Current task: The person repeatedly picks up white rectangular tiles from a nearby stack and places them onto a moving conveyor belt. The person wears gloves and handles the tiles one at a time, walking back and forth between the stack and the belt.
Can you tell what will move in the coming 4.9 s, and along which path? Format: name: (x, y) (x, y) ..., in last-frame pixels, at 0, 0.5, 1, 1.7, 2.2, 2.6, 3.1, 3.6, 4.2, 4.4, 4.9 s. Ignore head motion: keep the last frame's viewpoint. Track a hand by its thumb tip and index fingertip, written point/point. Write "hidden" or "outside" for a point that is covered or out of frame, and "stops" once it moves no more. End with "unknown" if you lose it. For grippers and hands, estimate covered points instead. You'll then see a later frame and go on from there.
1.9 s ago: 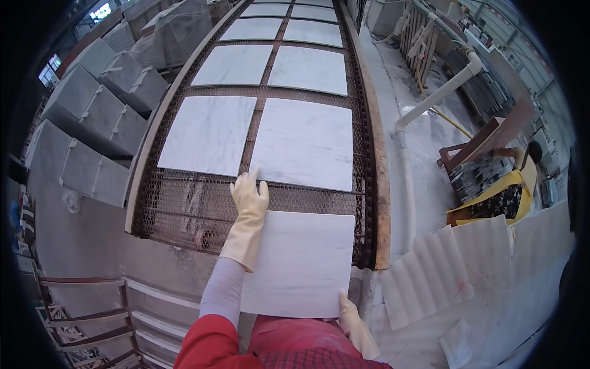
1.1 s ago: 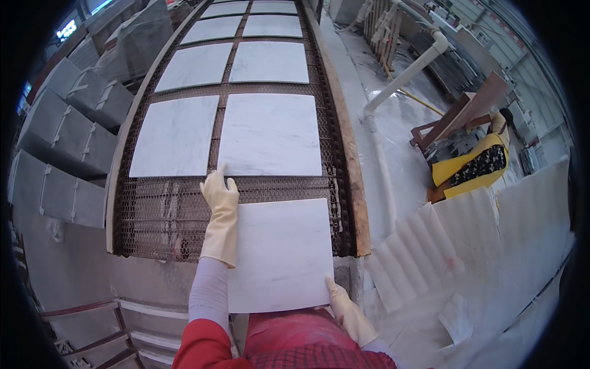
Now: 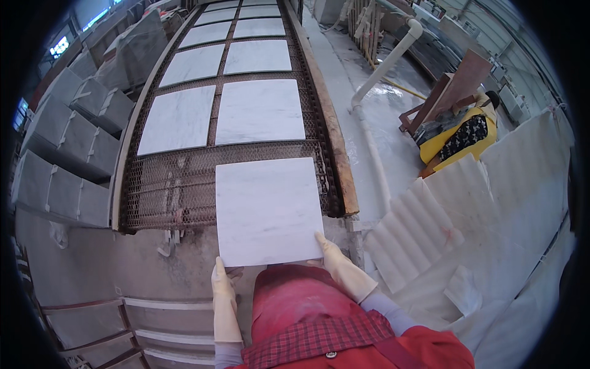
white marble tile: (268, 212) (270, 210) (268, 209) (267, 208) (261, 206) (254, 209) (233, 213) (176, 190) (173, 196) (177, 201) (182, 201)
left hand: (217, 257)/(228, 256) (217, 252)/(228, 253) (217, 251)/(238, 248) (226, 250)/(244, 252) (262, 248)/(282, 258) (275, 244)/(277, 235) (239, 244)/(236, 235) (178, 225)/(173, 221) (161, 229)/(159, 222) (160, 233)/(165, 230) (170, 234)/(178, 234)
right hand: (317, 231)/(309, 238) (316, 229)/(309, 234) (316, 227)/(310, 235) (320, 230)/(325, 247) (320, 231)/(327, 246) (323, 228)/(325, 250) (330, 230)/(319, 252) (343, 240)/(334, 254) (342, 251)/(336, 261) (342, 254)/(337, 264) (353, 263)/(346, 272)

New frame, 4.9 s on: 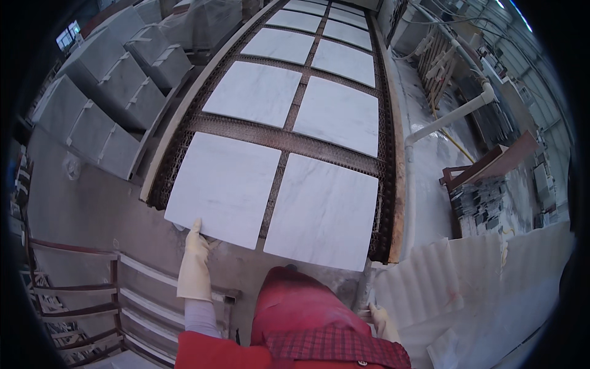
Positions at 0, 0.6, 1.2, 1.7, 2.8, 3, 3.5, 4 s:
left hand: (198, 217)/(204, 219) (263, 239)/(276, 246) (261, 234)/(278, 245) (251, 230)/(264, 250) (233, 332)/(242, 340) (237, 339)/(243, 342) outside outside
right hand: (371, 302)/(361, 308) (369, 291)/(358, 296) (370, 288)/(359, 292) (438, 291)/(422, 305) (395, 346)/outside (349, 349)/(337, 358) outside outside

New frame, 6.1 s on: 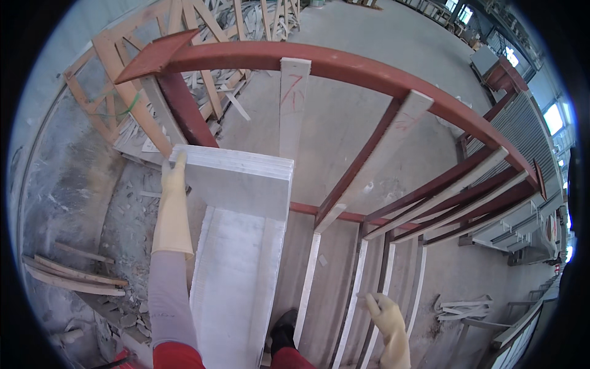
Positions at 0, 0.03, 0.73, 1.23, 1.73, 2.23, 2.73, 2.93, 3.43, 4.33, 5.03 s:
white marble tile: (235, 189) (235, 189) (238, 191) (233, 200) (224, 244) (327, 354) outside outside outside outside outside
white marble tile: hidden hidden (238, 175) (227, 189) (229, 231) (340, 361) outside outside hidden hidden hidden
left hand: (179, 152)/(172, 158) (180, 151)/(174, 157) (182, 150)/(179, 153) (175, 170)/(174, 166) (163, 216)/(173, 219) (289, 336)/(293, 338) outside outside unknown
right hand: (368, 298)/(365, 300) (361, 297)/(358, 299) (308, 245)/(306, 237) (282, 211)/(294, 189) (271, 246)/(265, 232) outside/(364, 367) outside outside unknown

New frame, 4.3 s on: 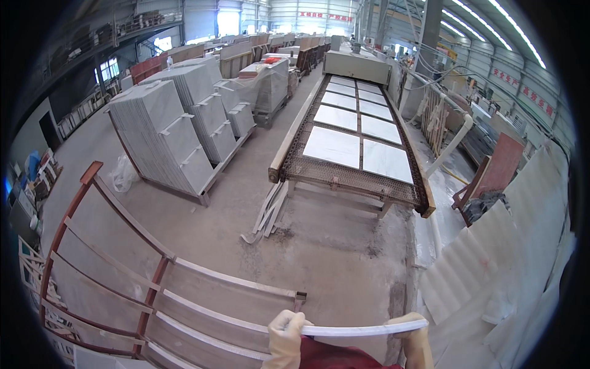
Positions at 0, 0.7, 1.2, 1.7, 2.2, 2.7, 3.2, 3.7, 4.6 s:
white marble tile: (358, 330) (394, 261) (413, 222) (396, 204) (390, 206) (387, 203) (378, 203) stops
white marble tile: (358, 327) (395, 259) (413, 220) (397, 200) (392, 195) hidden hidden hidden hidden
left hand: (301, 316)/(305, 324) (348, 242)/(353, 250) (377, 201)/(381, 208) (364, 182)/(366, 187) (358, 182)/(359, 186) (358, 171)/(359, 175) (351, 212)/(353, 216) (356, 219)/(356, 229) (356, 207)/(356, 222)
right hand: (393, 329)/(391, 326) (422, 260)/(416, 262) (432, 227)/(428, 227) (415, 215)/(415, 210) (409, 208)/(408, 202) (400, 197)/(397, 196) (399, 191)/(397, 192) (413, 194)/(413, 192) (406, 220)/(399, 231)

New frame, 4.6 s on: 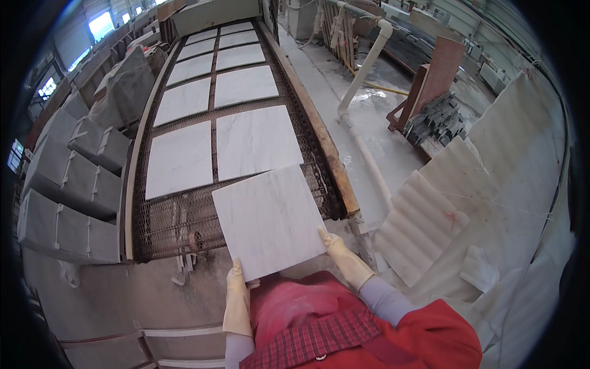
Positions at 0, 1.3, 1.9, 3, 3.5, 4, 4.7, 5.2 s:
white marble tile: (270, 221) (274, 230) (274, 227) (274, 222) (271, 217) (262, 221) (216, 231) (167, 216)
left hand: (236, 257)/(248, 264) (233, 258)/(244, 267) (237, 258)/(250, 269) (234, 271)/(254, 268) (235, 264)/(259, 273) (255, 259)/(270, 251) (225, 272)/(220, 263) (167, 261)/(165, 253)
right hand: (318, 229)/(316, 238) (323, 243)/(316, 253) (325, 238)/(322, 245) (324, 238)/(334, 248) (325, 230)/(334, 248) (319, 236)/(321, 257) (274, 250)/(279, 269) (211, 239)/(220, 256)

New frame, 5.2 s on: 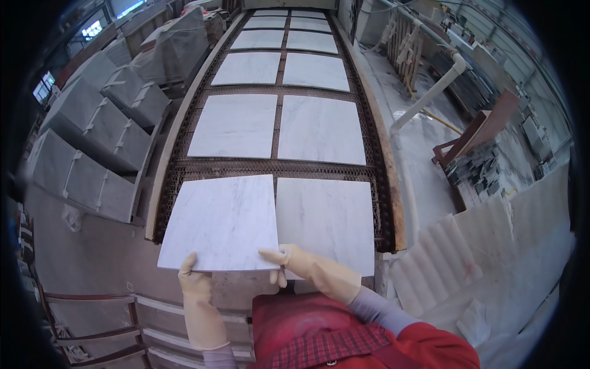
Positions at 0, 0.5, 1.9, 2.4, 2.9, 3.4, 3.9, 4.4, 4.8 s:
left hand: (198, 257)/(197, 247) (187, 253)/(190, 246) (193, 248)/(201, 249) (216, 273)/(227, 270) (247, 349)/(251, 348) outside outside outside outside
right hand: (263, 252)/(265, 269) (248, 263)/(255, 277) (268, 267)/(269, 276) (344, 252)/(333, 256) (295, 265)/(289, 268) (311, 307)/(314, 305) (324, 317)/(326, 317) (274, 361)/(279, 357) (267, 368)/(272, 365)

